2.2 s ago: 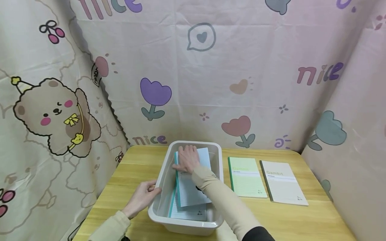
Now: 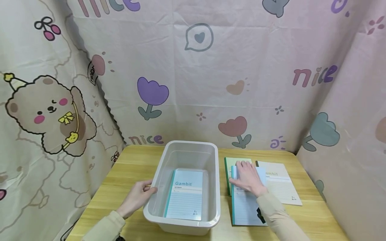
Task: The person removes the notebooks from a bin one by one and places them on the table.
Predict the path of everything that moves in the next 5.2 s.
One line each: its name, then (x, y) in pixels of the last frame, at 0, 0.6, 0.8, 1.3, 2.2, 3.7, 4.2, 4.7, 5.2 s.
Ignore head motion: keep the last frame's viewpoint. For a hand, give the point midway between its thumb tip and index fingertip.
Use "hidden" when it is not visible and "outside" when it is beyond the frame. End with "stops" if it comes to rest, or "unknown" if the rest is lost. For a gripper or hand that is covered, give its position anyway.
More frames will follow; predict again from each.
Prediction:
light blue Gambit notebook: (250, 195) (250, 203) stops
right hand: (231, 176) (229, 182) (228, 181) (225, 172) (197, 144) (166, 168) (165, 173) (166, 177) (167, 180)

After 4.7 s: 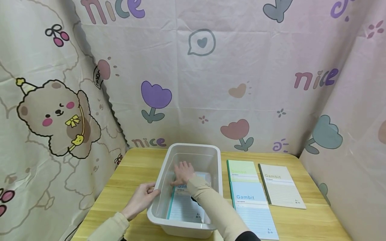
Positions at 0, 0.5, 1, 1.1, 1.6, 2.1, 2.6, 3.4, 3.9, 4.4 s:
right hand: (169, 179) (170, 182) (170, 186) (171, 186) (172, 185) (176, 183) (175, 183) (175, 185) stops

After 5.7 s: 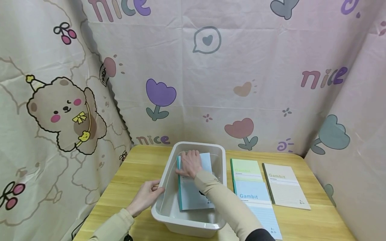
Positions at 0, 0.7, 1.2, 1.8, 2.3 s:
light blue Gambit notebook: (196, 181) (199, 167) (212, 152) (274, 171) (299, 200)
right hand: (176, 166) (178, 148) (192, 128) (253, 149) (276, 178)

